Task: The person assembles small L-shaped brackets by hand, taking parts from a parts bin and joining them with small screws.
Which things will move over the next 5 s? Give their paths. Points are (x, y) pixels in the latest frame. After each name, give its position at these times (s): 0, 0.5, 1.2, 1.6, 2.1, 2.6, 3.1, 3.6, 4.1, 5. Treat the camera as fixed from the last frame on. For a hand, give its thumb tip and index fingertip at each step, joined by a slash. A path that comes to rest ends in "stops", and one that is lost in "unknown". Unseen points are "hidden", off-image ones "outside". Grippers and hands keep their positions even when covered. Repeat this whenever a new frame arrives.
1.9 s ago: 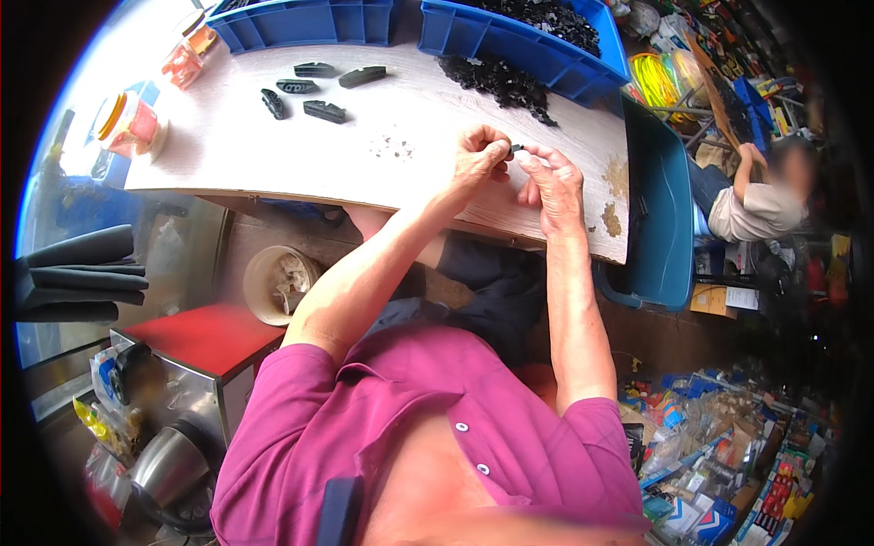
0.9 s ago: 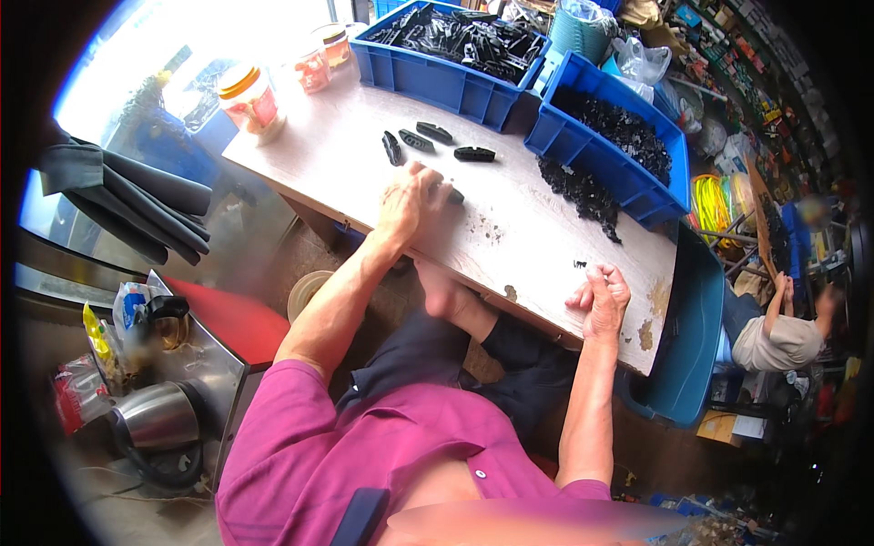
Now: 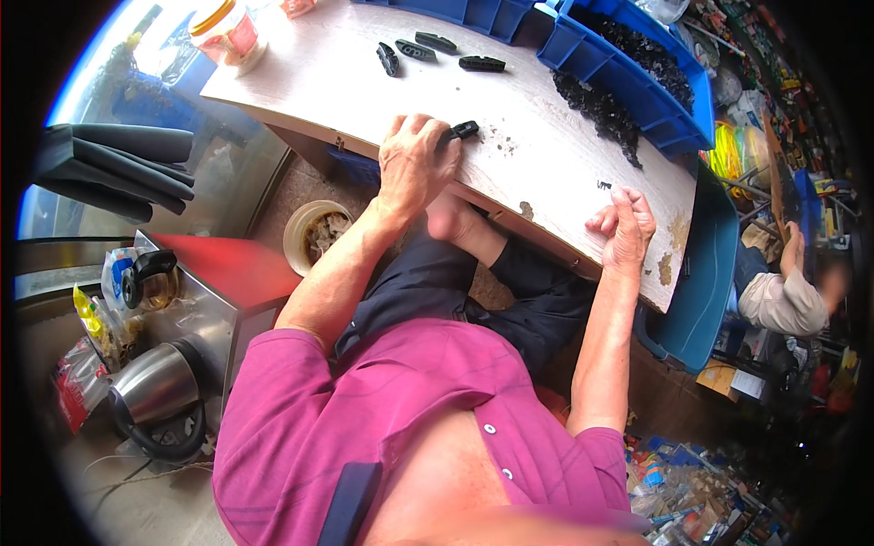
black oblong plastic housing: (459, 132) (487, 150) (496, 137) (557, 185) (564, 194) (561, 190) (677, 214) hidden hidden hidden
black oblong plastic housing: (481, 63) (481, 63) (481, 63) (481, 63) (481, 63) (481, 63) (481, 63) (514, 103) stops
small black clip with spring: (605, 184) (602, 187) (586, 181) (576, 184) hidden hidden hidden hidden hidden hidden
small black clip with spring: hidden hidden hidden hidden hidden hidden hidden hidden (637, 169) (582, 163)
left hand: (452, 144)/(447, 123) (486, 160)/(488, 127) (487, 147)/(484, 128) (562, 195)/(566, 177) (567, 179)/(565, 179) (564, 181)/(563, 181) (474, 63)/(472, 56) (495, 121)/(511, 114) (545, 164)/(553, 150) (574, 153)/(573, 160)
right hand: (616, 190)/(616, 193) (617, 192)/(616, 196) (602, 189)/(601, 188) (585, 187)/(583, 187) (578, 183)/(580, 183) (583, 181)/(572, 196) (695, 228)/(677, 229) (641, 172)/(647, 169) (639, 176)/(637, 180) (590, 171)/(590, 168)

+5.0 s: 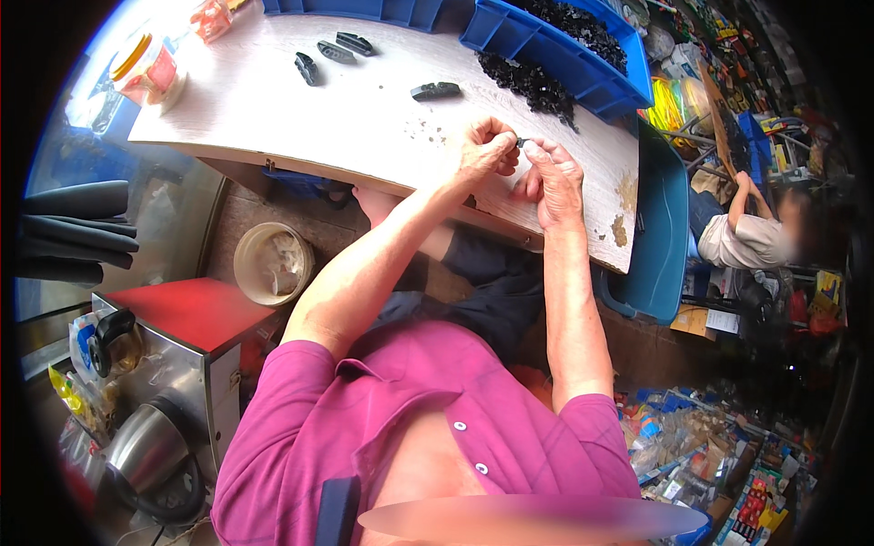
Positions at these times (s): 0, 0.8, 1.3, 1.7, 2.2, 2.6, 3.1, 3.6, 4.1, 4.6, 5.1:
black oblong plastic housing: (436, 91) (446, 115) (465, 129) (517, 155) (510, 150) (514, 151) (521, 158) (520, 164) hidden hidden hidden
left hand: (511, 133)/(511, 140) (446, 133)/(449, 122) (461, 141)/(457, 125) (522, 162)/(519, 150) (517, 157)/(517, 150) (516, 155)/(518, 153) (514, 144)/(516, 147) (515, 152)/(518, 152) (524, 169)/(525, 161) (312, 73)/(303, 61) (318, 74)/(303, 65)
right hand: (530, 149)/(530, 146) (528, 149)/(531, 147) (541, 149)/(537, 152) (537, 154)/(535, 152) (530, 154)/(529, 154) (527, 157)/(526, 156) (534, 150)/(533, 150) (530, 156)/(523, 168) (620, 162)/(615, 172) (573, 132)/(577, 132) (568, 129)/(573, 131)

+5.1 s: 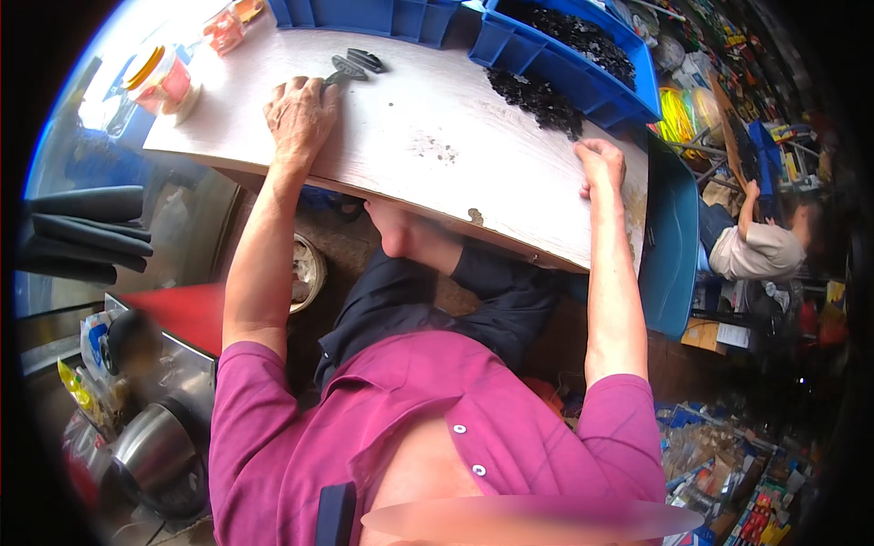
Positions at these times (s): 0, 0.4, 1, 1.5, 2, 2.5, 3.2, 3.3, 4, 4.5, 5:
black oblong plastic housing: (330, 81) (325, 88) (325, 88) (325, 88) (412, 122) (487, 161) (488, 166) (492, 168) (648, 187) hidden hidden
black oblong plastic housing: (350, 67) (350, 67) (350, 67) (350, 67) (350, 67) (350, 67) (350, 67) (350, 67) (400, 94) (392, 106) (392, 106)
small black clip with spring: (574, 138) (558, 151) (507, 148) (505, 162) (511, 149) (506, 155) hidden hidden hidden hidden hidden
left hand: (330, 90)/(315, 81) (491, 163)/(495, 136) (496, 142)/(499, 144) (384, 100)/(361, 78) (415, 131)/(410, 115) (501, 170)/(503, 156) (488, 155)/(489, 158) (492, 156)/(493, 159) (401, 101)/(406, 83) (427, 153)/(427, 129) (518, 153)/(507, 148)
right hand: (577, 145)/(582, 147) (570, 159)/(564, 168) (526, 149)/(515, 155) (519, 162)/(521, 162) (527, 152)/(524, 147) (515, 159)/(516, 157) (505, 156)/(501, 169) (506, 157)/(504, 171) (628, 184)/(623, 192) (571, 138)/(578, 141) (569, 158)/(569, 161)

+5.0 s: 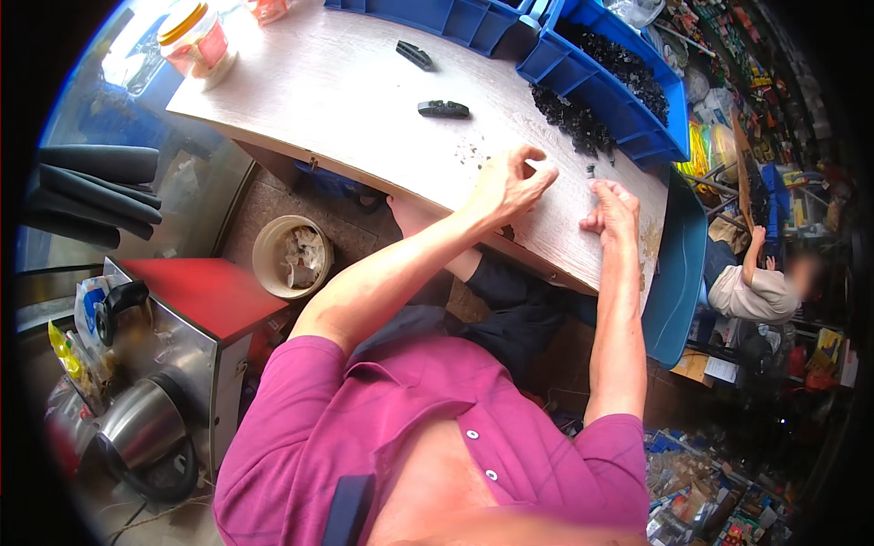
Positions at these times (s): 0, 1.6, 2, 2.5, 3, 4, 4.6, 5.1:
black oblong plastic housing: (444, 109) (444, 109) (444, 109) (444, 109) (516, 162) (538, 175) (615, 209) hidden
small black clip with spring: (591, 171) (555, 169) (550, 171) (549, 171) (549, 164) hidden hidden hidden
small black clip with spring: hidden (548, 164) (541, 168) (534, 172) (534, 172) hidden (536, 176) (555, 183)
left hand: (552, 172)/(539, 165) (542, 172)/(543, 148) (549, 166)/(547, 160) (476, 122)/(466, 97) (507, 165)/(507, 150) (529, 166)/(524, 166) (532, 163)/(546, 146) (546, 179)/(544, 178)
right hand: (595, 182)/(594, 185) (558, 179)/(561, 176) (547, 179)/(547, 169) (561, 182)/(558, 181) (563, 174)/(557, 172) (543, 173)/(535, 186) (623, 211)/(610, 228) (585, 197)/(583, 192)

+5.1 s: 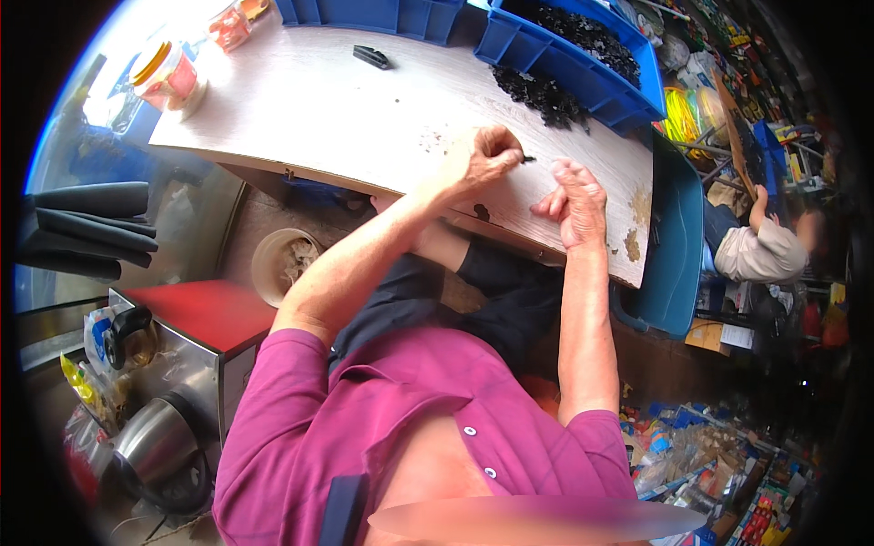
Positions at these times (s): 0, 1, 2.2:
black oblong plastic housing: (371, 57) (367, 49) (418, 96)
left hand: (517, 157)/(515, 156) (371, 68)/(364, 51) (409, 104)/(407, 84)
right hand: (561, 169)/(559, 166) (543, 166)/(544, 171) (543, 165)/(544, 168)

